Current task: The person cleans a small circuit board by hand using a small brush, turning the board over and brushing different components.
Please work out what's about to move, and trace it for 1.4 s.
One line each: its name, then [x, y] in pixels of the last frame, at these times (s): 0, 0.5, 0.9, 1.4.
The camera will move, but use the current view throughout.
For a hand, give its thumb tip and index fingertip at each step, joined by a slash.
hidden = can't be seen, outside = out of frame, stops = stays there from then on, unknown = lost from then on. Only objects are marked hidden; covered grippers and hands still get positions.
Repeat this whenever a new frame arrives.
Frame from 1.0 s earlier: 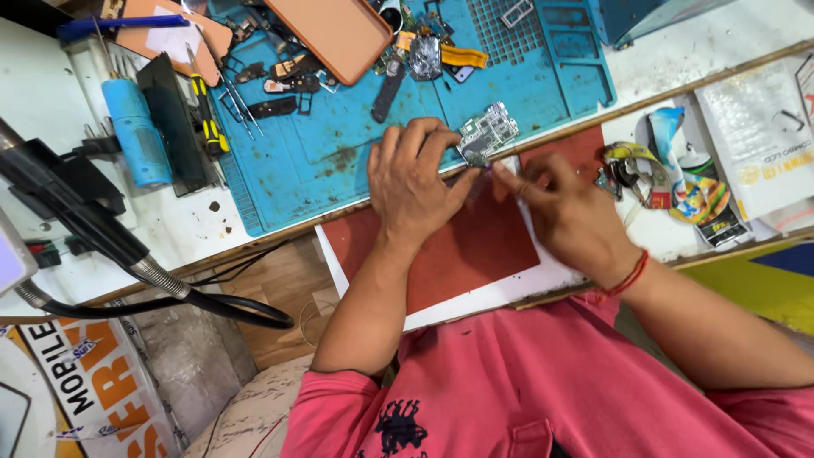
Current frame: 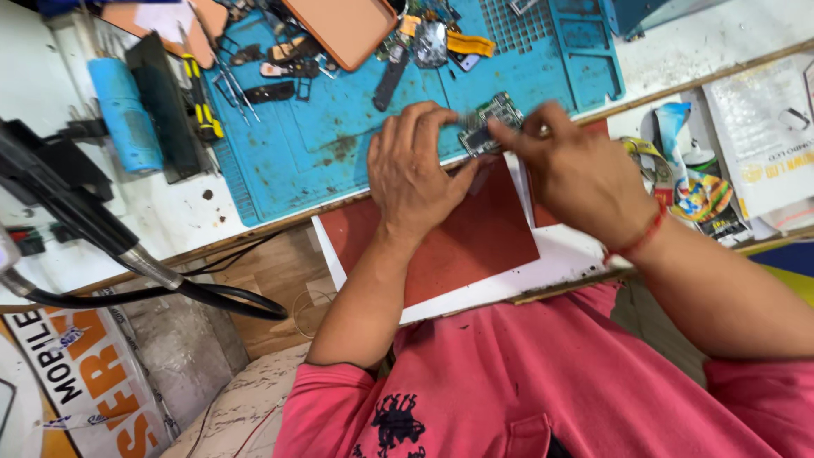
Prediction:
right hand: [533, 166]/[492, 132] [544, 166]/[508, 126] [539, 186]/[508, 148] [545, 182]/[509, 146]

